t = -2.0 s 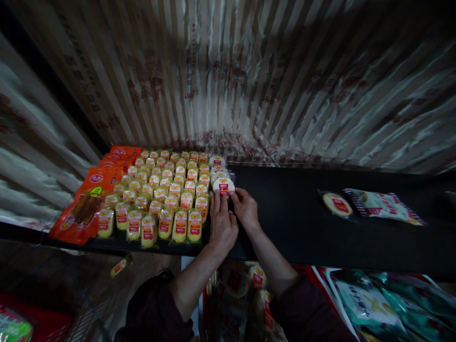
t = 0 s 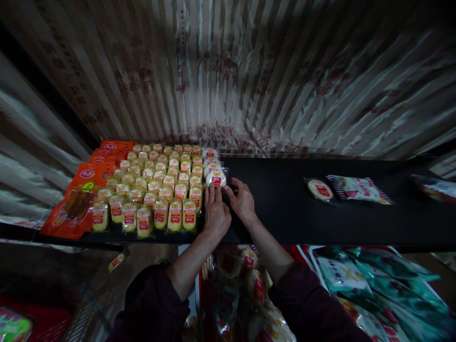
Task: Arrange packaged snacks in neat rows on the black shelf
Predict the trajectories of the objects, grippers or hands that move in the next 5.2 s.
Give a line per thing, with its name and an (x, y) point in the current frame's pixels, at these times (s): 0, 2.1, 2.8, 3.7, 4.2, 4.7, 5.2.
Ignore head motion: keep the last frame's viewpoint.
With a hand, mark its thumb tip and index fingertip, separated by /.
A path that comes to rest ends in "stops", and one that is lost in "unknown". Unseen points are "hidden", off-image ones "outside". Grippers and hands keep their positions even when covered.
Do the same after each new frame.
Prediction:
round white rice cracker packet with red label: hidden (232, 263) (239, 270) (259, 257) (253, 223) (252, 220) (242, 211)
left hand: (223, 207)/(220, 186) (229, 269)/(231, 246) (236, 277)/(233, 258) (261, 261)/(261, 237) (252, 227)/(246, 203) (240, 211)/(235, 195) (231, 205)/(226, 190)
right hand: (227, 186)/(232, 179) (252, 266)/(240, 260) (252, 267)/(245, 259) (281, 262)/(271, 249) (268, 229)/(262, 212) (266, 228)/(261, 212) (254, 217)/(252, 206)

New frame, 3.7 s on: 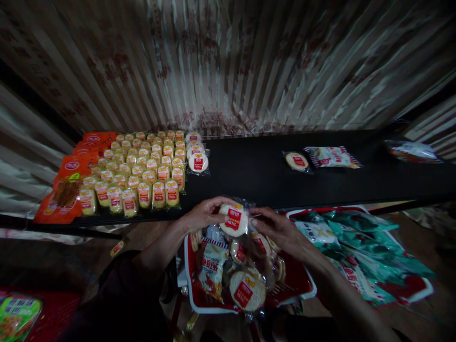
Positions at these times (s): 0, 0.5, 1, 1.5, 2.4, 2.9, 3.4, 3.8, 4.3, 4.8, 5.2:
round white rice cracker packet with red label: (234, 219) (230, 192) (229, 191) (220, 183) (212, 174) (208, 175) (209, 173) (212, 174) (212, 170) (210, 171) (203, 166)
left hand: (233, 221)/(236, 203) (228, 195)/(224, 176) (218, 184)/(215, 171) (210, 180)/(206, 167) (204, 178)/(212, 174) (203, 178)/(205, 174) (203, 176)/(205, 172) (202, 176)/(207, 171) (204, 179)/(209, 170) (207, 187)/(211, 174) (203, 186)/(204, 171)
right hand: (252, 221)/(246, 214) (241, 195)/(239, 183) (239, 194)/(238, 183) (229, 186)/(229, 179) (209, 186)/(214, 169) (215, 184)/(212, 173) (214, 183)/(214, 172) (205, 186)/(215, 168) (212, 176)/(215, 169) (216, 175)/(217, 168) (212, 172)/(212, 165)

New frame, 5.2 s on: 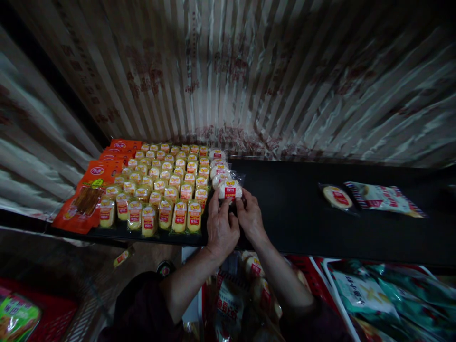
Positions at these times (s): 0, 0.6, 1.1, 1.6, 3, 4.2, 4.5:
round white rice cracker packet with red label: (229, 191) (225, 189) (224, 190) (222, 187) stops
right hand: (238, 198)/(237, 189) (233, 198)/(232, 192) (231, 196)/(239, 186) (232, 181)/(234, 174) (233, 186)/(232, 179) (229, 188)/(233, 179) (236, 198)/(237, 188)

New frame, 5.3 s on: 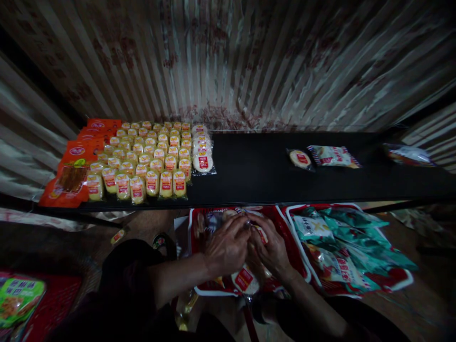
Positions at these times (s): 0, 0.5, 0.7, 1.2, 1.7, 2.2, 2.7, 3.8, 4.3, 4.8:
round white rice cracker packet with red label: hidden hidden hidden hidden (217, 233) (230, 233) (239, 229) (236, 190) (243, 181) (246, 180)
left hand: (243, 243)/(251, 230) (255, 278)/(261, 256) (241, 255)/(244, 233) (225, 240)/(227, 214) (218, 228)/(223, 223) (226, 224)/(231, 216) (232, 216)/(235, 213) (227, 176)/(226, 173) (229, 181)/(229, 170) (239, 189)/(241, 178)
right hand: (253, 228)/(245, 216) (260, 240)/(255, 229) (248, 233)/(252, 217) (245, 230)/(239, 220) (232, 233)/(227, 219) (236, 225)/(233, 211) (246, 217)/(244, 205) (246, 192)/(243, 180) (250, 186)/(250, 176) (248, 188)/(250, 175)

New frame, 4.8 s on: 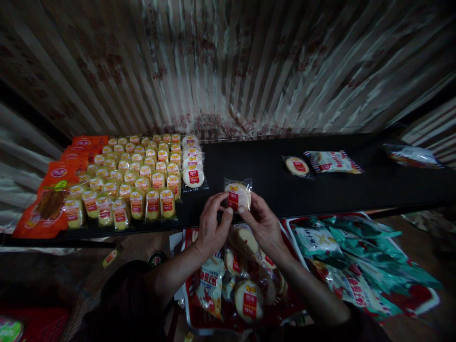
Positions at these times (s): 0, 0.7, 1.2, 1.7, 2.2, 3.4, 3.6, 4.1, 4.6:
round white rice cracker packet with red label: (237, 198) (225, 196) (226, 197) (231, 194) (239, 197) (212, 186) (206, 183) (199, 180) (197, 180)
left hand: (230, 209)/(232, 195) (224, 203)/(223, 194) (221, 202)/(221, 192) (223, 201)/(225, 192) (231, 212)/(236, 196) (204, 204)/(209, 185) (202, 204)/(204, 185) (203, 208)/(204, 184) (203, 208)/(202, 183)
right hand: (240, 207)/(242, 192) (234, 221)/(228, 199) (238, 214)/(235, 196) (231, 221)/(236, 196) (244, 206)/(241, 195) (217, 189)/(215, 183) (212, 185)/(210, 180) (205, 182)/(203, 177) (205, 183)/(204, 177)

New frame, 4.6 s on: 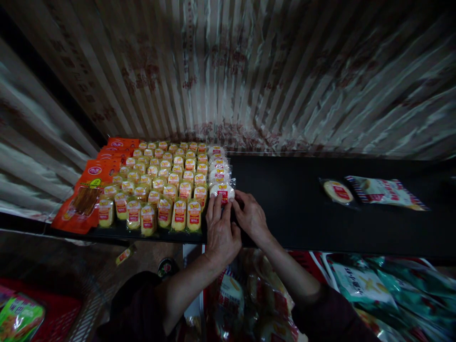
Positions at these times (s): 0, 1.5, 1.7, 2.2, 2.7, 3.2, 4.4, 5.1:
pale snack bag with striped ends: (230, 303) (230, 303) (230, 303) (230, 303) (230, 303) (230, 303) (239, 317) (258, 316)
left hand: (230, 227)/(232, 200) (231, 229)/(235, 207) (235, 234)/(244, 219) (235, 274)/(247, 262) (220, 282)/(227, 258) (220, 276)/(222, 269) (226, 276)/(227, 280) (268, 291)/(271, 284)
right hand: (234, 199)/(232, 192) (238, 212)/(238, 199) (244, 222)/(241, 209) (247, 267)/(237, 253) (253, 284)/(248, 260) (253, 283)/(246, 260) (262, 281)/(255, 264) (273, 277)/(260, 260)

